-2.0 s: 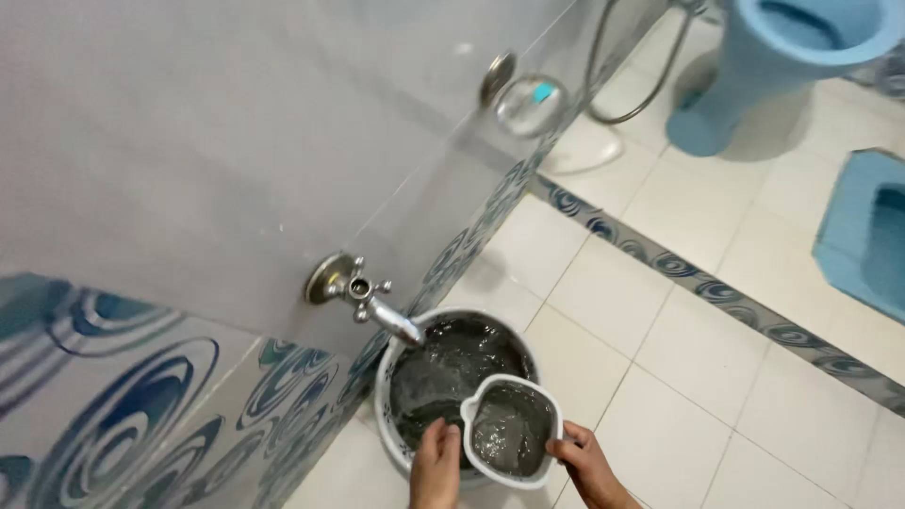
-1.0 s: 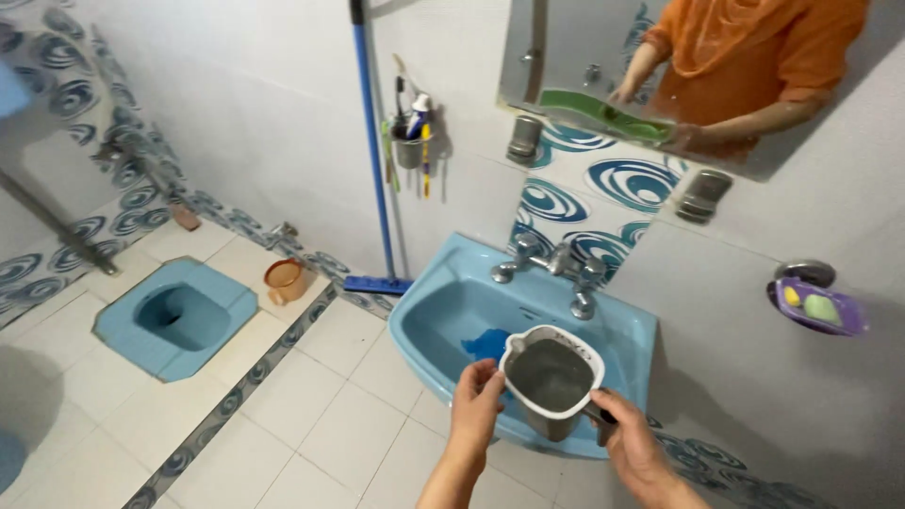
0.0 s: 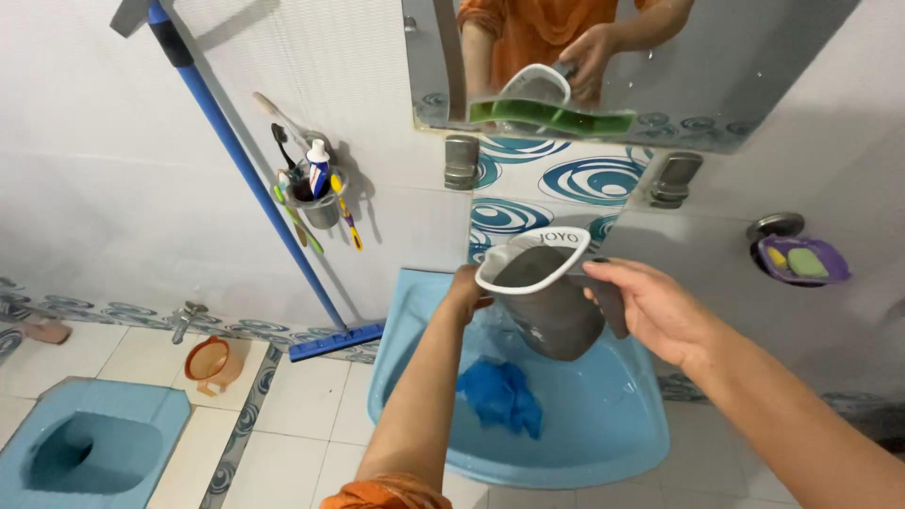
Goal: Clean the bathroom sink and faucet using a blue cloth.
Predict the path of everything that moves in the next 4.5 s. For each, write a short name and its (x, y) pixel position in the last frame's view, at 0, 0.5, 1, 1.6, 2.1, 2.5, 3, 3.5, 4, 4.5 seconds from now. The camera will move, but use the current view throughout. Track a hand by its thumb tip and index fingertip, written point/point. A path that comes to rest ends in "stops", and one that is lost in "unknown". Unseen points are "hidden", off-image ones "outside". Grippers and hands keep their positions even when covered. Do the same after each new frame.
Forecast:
grey plastic mug with white rim: (544, 291) (454, 384) (631, 500) (683, 317) (539, 325) (647, 399) (554, 374) (460, 388) (497, 392) (514, 385)
blue cloth: (499, 396) (499, 396) (499, 396) (499, 396) (499, 396) (499, 396) (499, 396) (504, 386) (560, 446) (689, 310)
left hand: (496, 265)/(499, 270) (408, 343)/(416, 340) (547, 412)/(557, 416) (593, 272)/(604, 273) (454, 307)/(459, 305) (549, 371)/(553, 376) (564, 381)/(566, 389) (460, 427)/(454, 418) (492, 423)/(483, 426) (637, 323)/(668, 323)
right hand: (597, 267)/(590, 274) (483, 370)/(472, 370) (673, 475)/(653, 474) (706, 293)/(700, 310) (539, 305)/(548, 320) (630, 403)/(639, 382) (567, 424)/(565, 403) (521, 415)/(503, 388) (569, 474)/(567, 457) (672, 339)/(674, 312)

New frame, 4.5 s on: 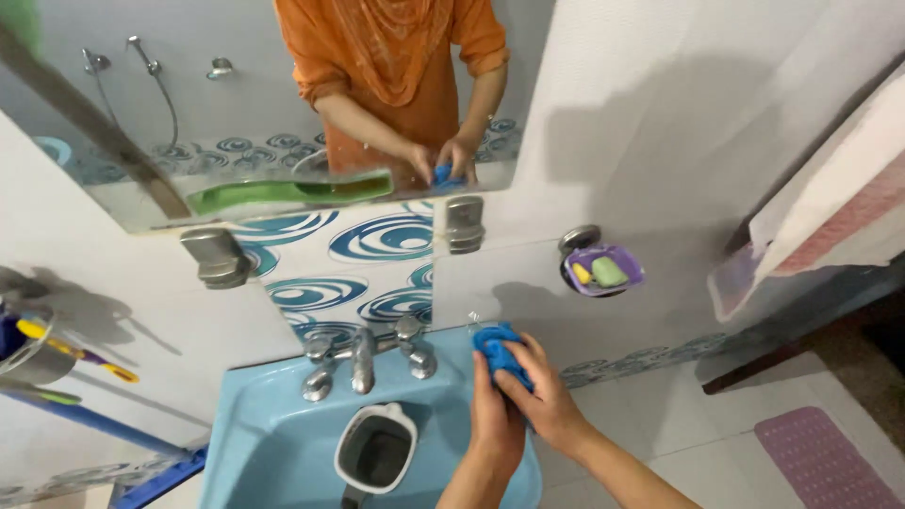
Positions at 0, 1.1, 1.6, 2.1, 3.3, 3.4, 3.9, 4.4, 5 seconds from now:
blue cloth: (501, 353) (639, 257) (682, 235) (550, 319) (521, 398) (505, 400) (519, 405) (544, 395) (499, 408)
green soap bar: (608, 271) (582, 268) (621, 246) hidden (473, 409) (461, 410) hidden hidden hidden
clear plastic soap wrapper: hidden hidden hidden hidden (571, 263) (616, 244) hidden hidden hidden
left hand: (474, 359)/(510, 345) (586, 280)/(568, 264) (565, 283)/(555, 267) (511, 333)/(515, 308) (494, 385)/(491, 377) (476, 387)/(474, 378) (476, 380)/(477, 376) (495, 380)/(510, 349) (456, 374)/(446, 345)
right hand: (499, 381)/(498, 348) (594, 266)/(601, 232) (623, 241)/(626, 211) (535, 327)/(510, 313) (603, 241)/(603, 236) (632, 226)/(633, 220) (645, 245)/(657, 234) (513, 376)/(499, 325) (492, 400)/(469, 363)

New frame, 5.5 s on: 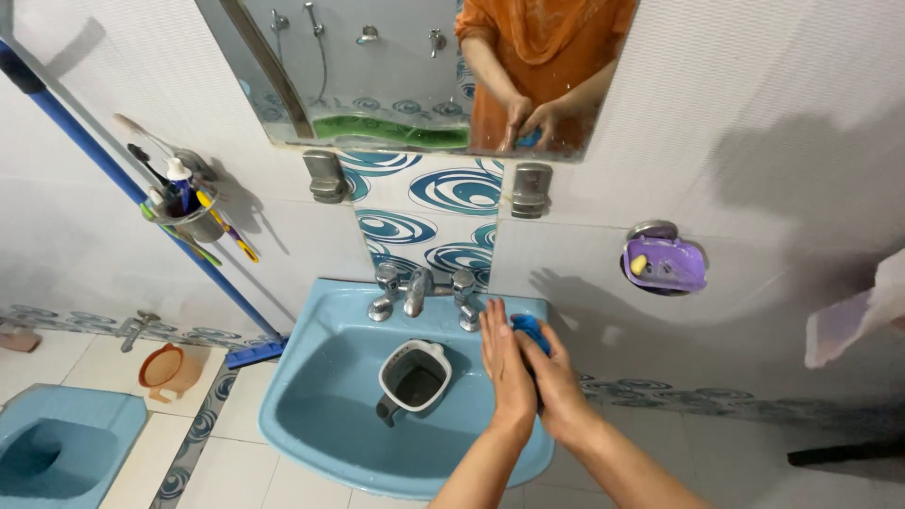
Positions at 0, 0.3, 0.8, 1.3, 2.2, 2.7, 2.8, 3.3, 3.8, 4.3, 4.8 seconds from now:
blue cloth: (529, 336) (515, 361) (503, 344) (491, 372) (470, 375) (431, 378) (394, 403) (408, 400) (332, 486) (354, 457) (375, 429)
left hand: (507, 330)/(497, 301) (485, 336)/(511, 325) (459, 325)/(478, 301) (451, 336)/(461, 312) (442, 355)/(450, 325) (411, 359)/(440, 333) (363, 363)/(396, 319) (391, 374)/(414, 341) (309, 390)/(346, 345) (344, 389)/(375, 353) (364, 386)/(394, 350)
right hand: (521, 339)/(514, 326) (524, 332)/(510, 323) (519, 343)/(505, 330) (489, 380)/(471, 354) (444, 330)/(425, 307) (415, 347)/(391, 333) (393, 394)/(369, 368) (369, 359)/(347, 343) (317, 431)/(293, 404) (304, 441)/(286, 419) (358, 409)/(340, 365)

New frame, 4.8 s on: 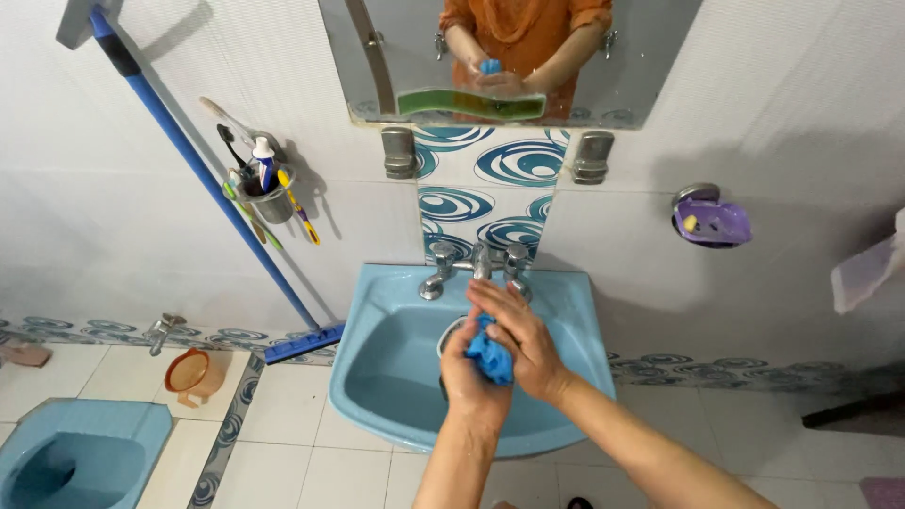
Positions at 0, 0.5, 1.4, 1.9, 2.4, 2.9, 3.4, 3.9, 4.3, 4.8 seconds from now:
blue cloth: (489, 353) (460, 362) (458, 354) (427, 402) (474, 361) (514, 346) (517, 298) (500, 275) (537, 274) (541, 296)
green soap bar: hidden hidden hidden (506, 358) (589, 284) (695, 224) stops
left hand: (466, 324)/(485, 295) (432, 321)/(452, 297) (470, 346)/(465, 342) (420, 385)/(417, 389) (470, 344)/(468, 346) (509, 326)/(508, 330) (506, 304)/(518, 285) (479, 259)/(480, 246) (470, 267)/(483, 264) (435, 337)/(446, 339)
right hand: (488, 326)/(467, 292) (461, 358)/(442, 336) (467, 328)/(453, 327) (501, 336)/(498, 344) (588, 274)/(584, 261) (719, 212)/(727, 194) (523, 310)/(519, 284) (504, 242)/(506, 225) (545, 267)/(546, 260) (547, 296)/(550, 287)

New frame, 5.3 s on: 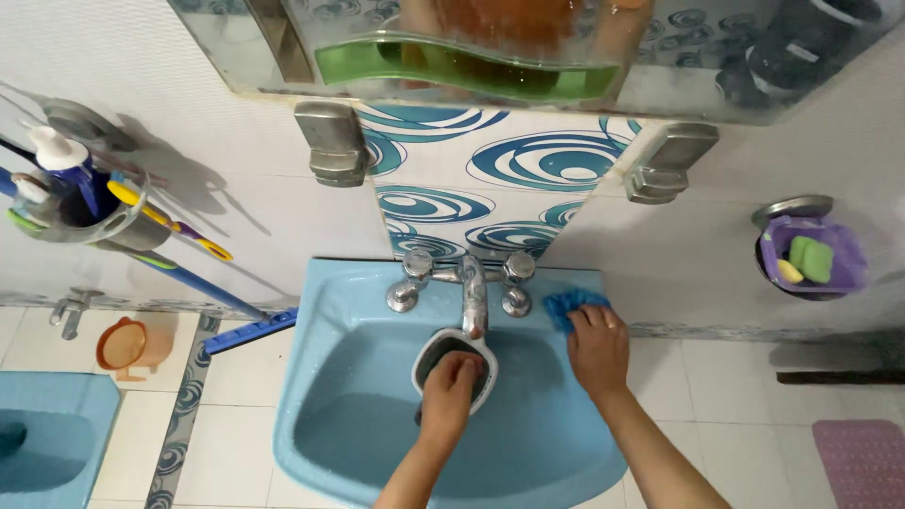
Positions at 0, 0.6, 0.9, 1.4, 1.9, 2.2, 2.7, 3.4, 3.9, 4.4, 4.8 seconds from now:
blue cloth: (574, 308) (546, 315) (582, 304) (590, 309) (593, 333) (551, 274) (555, 276) (581, 283) (542, 276) (545, 279) (547, 284)
left hand: (468, 362)/(478, 363) (509, 354)/(517, 358) (518, 359)/(524, 362) (513, 366)/(517, 365) (506, 377)/(511, 376) (505, 382)/(511, 386) (505, 396)/(512, 397) (498, 385)/(506, 388) (492, 384)/(500, 386) (490, 378)/(494, 380) (499, 379)/(499, 376)
right hand: (570, 328)/(565, 312) (542, 317)/(550, 314) (577, 309)/(576, 294) (572, 339)/(568, 308) (587, 354)/(574, 329) (538, 298)/(525, 277) (543, 296)/(531, 281) (568, 296)/(558, 280) (542, 290)/(536, 272) (533, 287)/(522, 273) (539, 300)/(529, 284)

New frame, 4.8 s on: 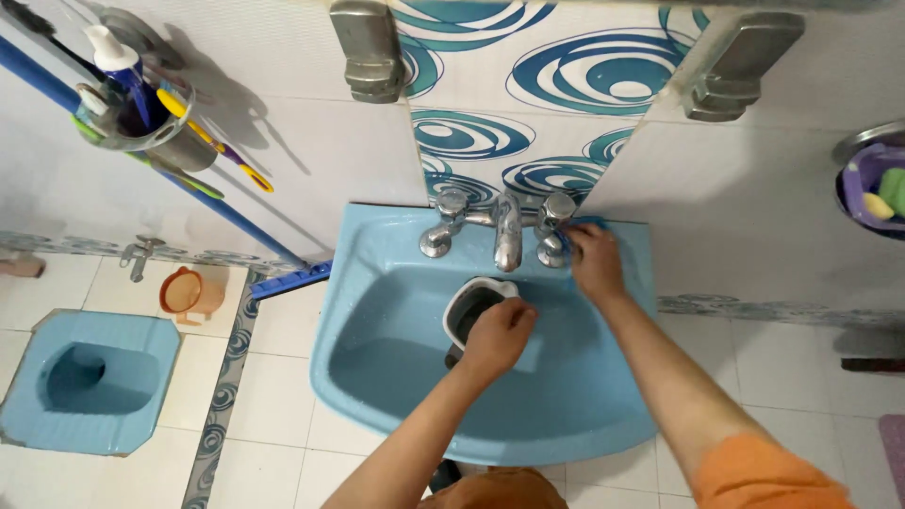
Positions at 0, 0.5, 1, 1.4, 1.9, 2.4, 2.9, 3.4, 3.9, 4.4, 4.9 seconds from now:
grey plastic mug with white rim: (478, 314) (478, 314) (478, 314) (499, 313) (428, 321) (517, 338) (510, 315) stops
blue cloth: (584, 230) (637, 273) (592, 243) (600, 252) (525, 259) (491, 244) (486, 245) (502, 226) (477, 231) (453, 235) hidden
left hand: (532, 313)/(532, 312) (525, 317)/(528, 318) (530, 312)/(529, 310) (487, 341)/(471, 348) (415, 344)/(403, 353) (501, 354)/(498, 360) (449, 326)/(443, 328) (397, 285)/(400, 283) (385, 309)/(384, 274) (379, 300)/(378, 284) (377, 302)/(381, 279)
right hand: (575, 247)/(565, 231) (627, 289)/(621, 267) (584, 262)/(579, 241) (591, 279)/(582, 245) (523, 280)/(512, 260) (499, 260)/(486, 231) (503, 258)/(482, 235) (502, 243)/(516, 221) (499, 248)/(514, 233) (463, 260)/(470, 247) (490, 253)/(494, 235)

